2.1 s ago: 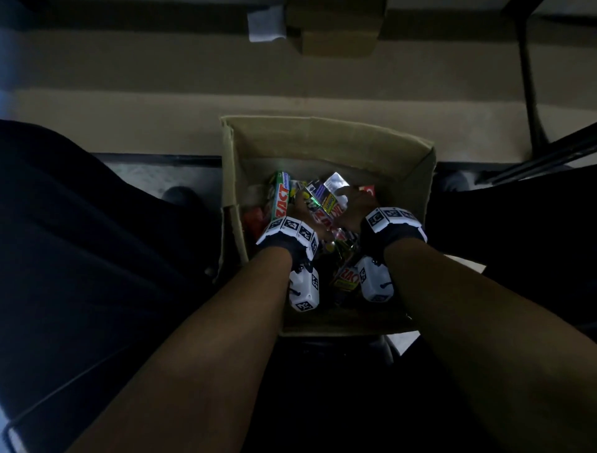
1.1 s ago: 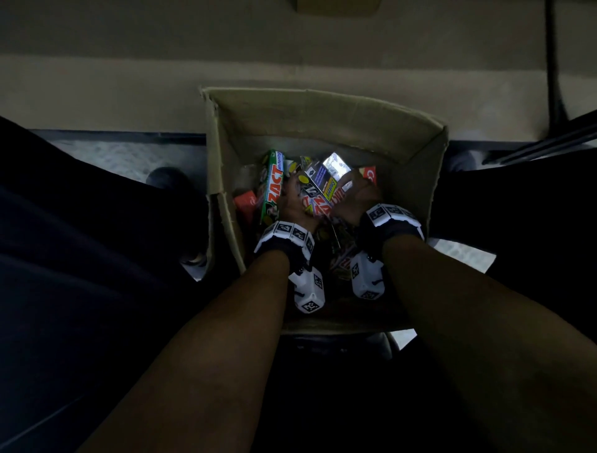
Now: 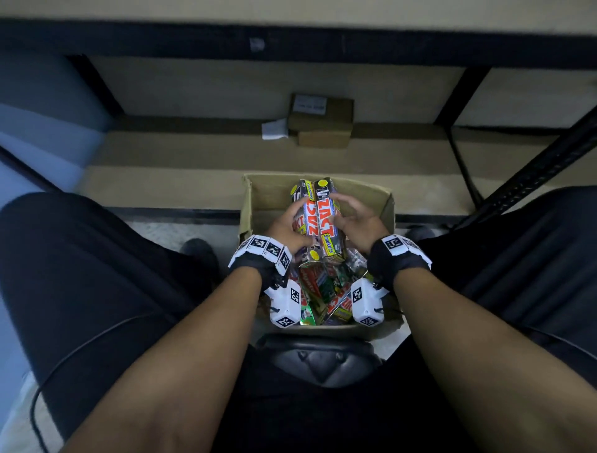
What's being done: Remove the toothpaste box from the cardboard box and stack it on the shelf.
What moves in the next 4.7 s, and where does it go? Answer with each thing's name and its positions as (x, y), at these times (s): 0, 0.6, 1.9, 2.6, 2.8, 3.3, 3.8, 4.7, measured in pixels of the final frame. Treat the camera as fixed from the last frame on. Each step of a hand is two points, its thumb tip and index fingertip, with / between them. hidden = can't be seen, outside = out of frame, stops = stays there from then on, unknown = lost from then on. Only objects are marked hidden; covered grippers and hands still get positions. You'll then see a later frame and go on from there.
black Zact toothpaste box: (304, 219) (314, 143) (342, 0) outside outside outside outside (352, 1)
black Zact toothpaste box: (326, 219) (350, 151) (390, 0) outside outside outside outside (392, 2)
left hand: (314, 244)/(308, 200) (323, 173)/(320, 102) outside outside (371, 11)/outside outside outside (326, 170)/(327, 173)
right hand: (330, 218)/(327, 197) (352, 147)/(349, 114) outside outside outside outside outside (347, 161)/(338, 159)

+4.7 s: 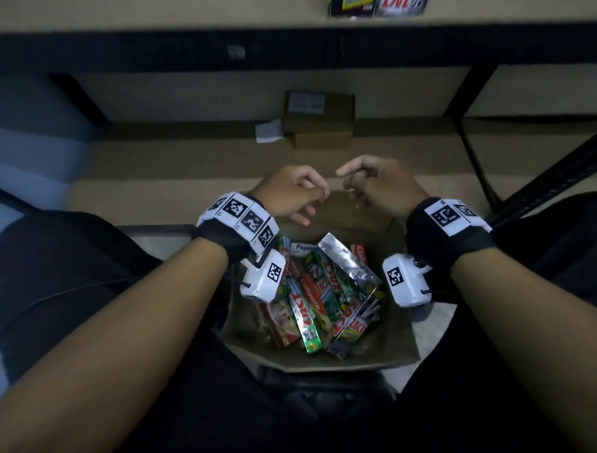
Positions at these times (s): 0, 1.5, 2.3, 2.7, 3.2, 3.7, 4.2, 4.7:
green Zact toothpaste box: (283, 254) (283, 245) (286, 239) (293, 237) (298, 244) (286, 211) (269, 153) outside
black and silver Zact toothpaste box: (349, 262) (334, 255) (332, 249) (334, 264) (324, 246) (321, 205) (324, 133) outside
left hand: (326, 191)/(327, 193) (300, 270)/(287, 249) (301, 261)/(287, 237) (299, 261)/(289, 236) (309, 257)/(299, 221) (299, 212)/(288, 164) (288, 160)/(282, 74) outside
right hand: (350, 179)/(340, 177) (340, 266)/(344, 239) (329, 258)/(337, 231) (327, 261)/(331, 243) (323, 244)/(325, 226) (316, 197)/(322, 173) (315, 108)/(328, 75) outside

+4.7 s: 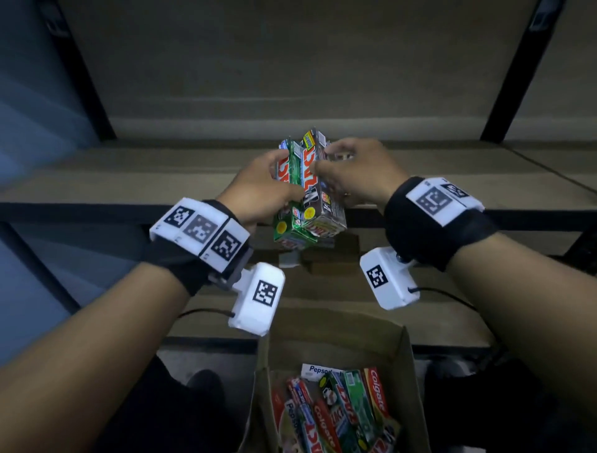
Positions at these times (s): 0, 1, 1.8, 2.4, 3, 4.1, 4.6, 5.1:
green Zact toothpaste box: (293, 194) (296, 184) (302, 181) (302, 174) (303, 172) (301, 182) stops
green Zact toothpaste box: (309, 428) (309, 428) (309, 428) (309, 428) (309, 428) (309, 428) (309, 428) outside
left hand: (305, 196)/(292, 156) (309, 169)/(304, 154) (308, 200)/(309, 164) (309, 191)/(311, 162) (313, 190)/(316, 166) (340, 325)/(337, 320) unknown
right hand: (305, 165)/(318, 156) (310, 163)/(330, 165) (323, 198)/(319, 179) (322, 186)/(316, 167) (334, 191)/(323, 177) (361, 320)/(352, 321) (339, 382)/(347, 364) (334, 416)/(340, 376)

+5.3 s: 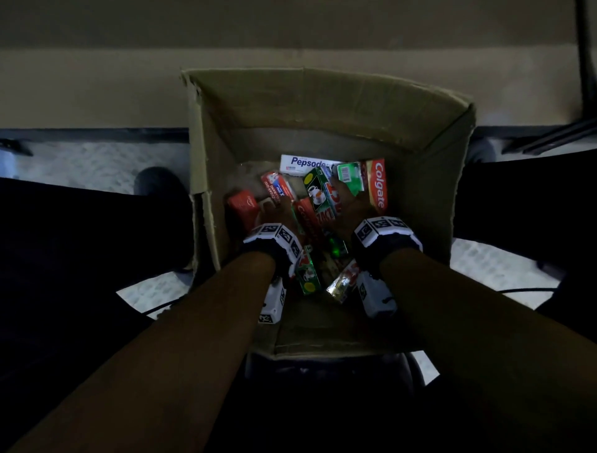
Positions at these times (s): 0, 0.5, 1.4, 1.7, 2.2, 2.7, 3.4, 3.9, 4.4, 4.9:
green Zact toothpaste box: (306, 264) (308, 267) (297, 249) (294, 245) (280, 312) hidden hidden hidden hidden hidden
green Zact toothpaste box: (326, 205) (323, 203) (346, 294) (387, 422) hidden hidden hidden hidden hidden hidden
left hand: (305, 224)/(284, 199) (303, 228)/(281, 195) (315, 205)/(309, 165) (306, 180)/(314, 123) (313, 126)/(325, 5) unknown
right hand: (323, 219)/(328, 170) (319, 214)/(320, 176) (325, 198)/(321, 168) (332, 184)/(328, 148) (366, 123)/(362, 49) unknown

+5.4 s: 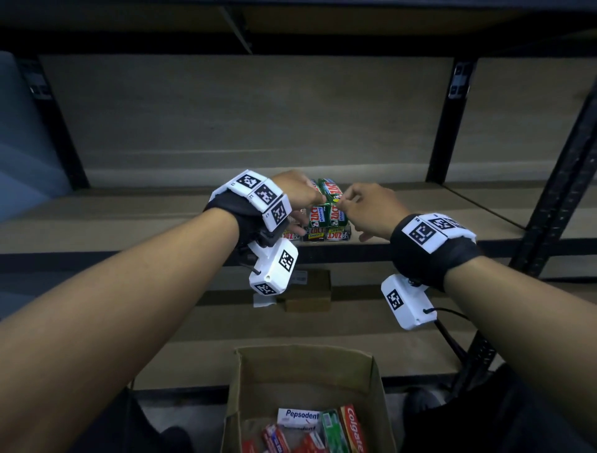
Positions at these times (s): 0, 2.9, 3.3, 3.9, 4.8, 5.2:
red Colgate toothpaste box: outside outside outside (295, 434) (278, 369) (276, 320)
black Zact toothpaste box: hidden hidden outside (330, 449) (312, 380) (311, 336)

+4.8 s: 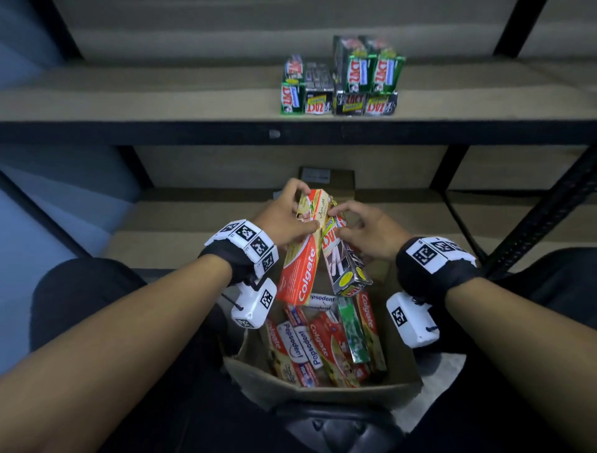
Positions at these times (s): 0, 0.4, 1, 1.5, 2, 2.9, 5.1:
red Colgate toothpaste box: (303, 248) (304, 198) (297, 88) (299, 65) (300, 68) (304, 59) hidden
black Zact toothpaste box: (342, 254) (350, 205) (350, 83) (342, 49) (336, 55) (333, 56) hidden
left hand: (320, 223)/(309, 198) (325, 160)/(309, 133) (306, 22)/(286, 7) (317, 1)/outside (311, 13)/(299, 33) (300, 26)/(291, 29) (337, 335)/(322, 311)
right hand: (337, 229)/(332, 218) (338, 168)/(333, 154) (334, 29)/(318, 24) outside/(318, 7) (311, 15)/(322, 21) (328, 39)/(331, 29) (349, 314)/(350, 295)

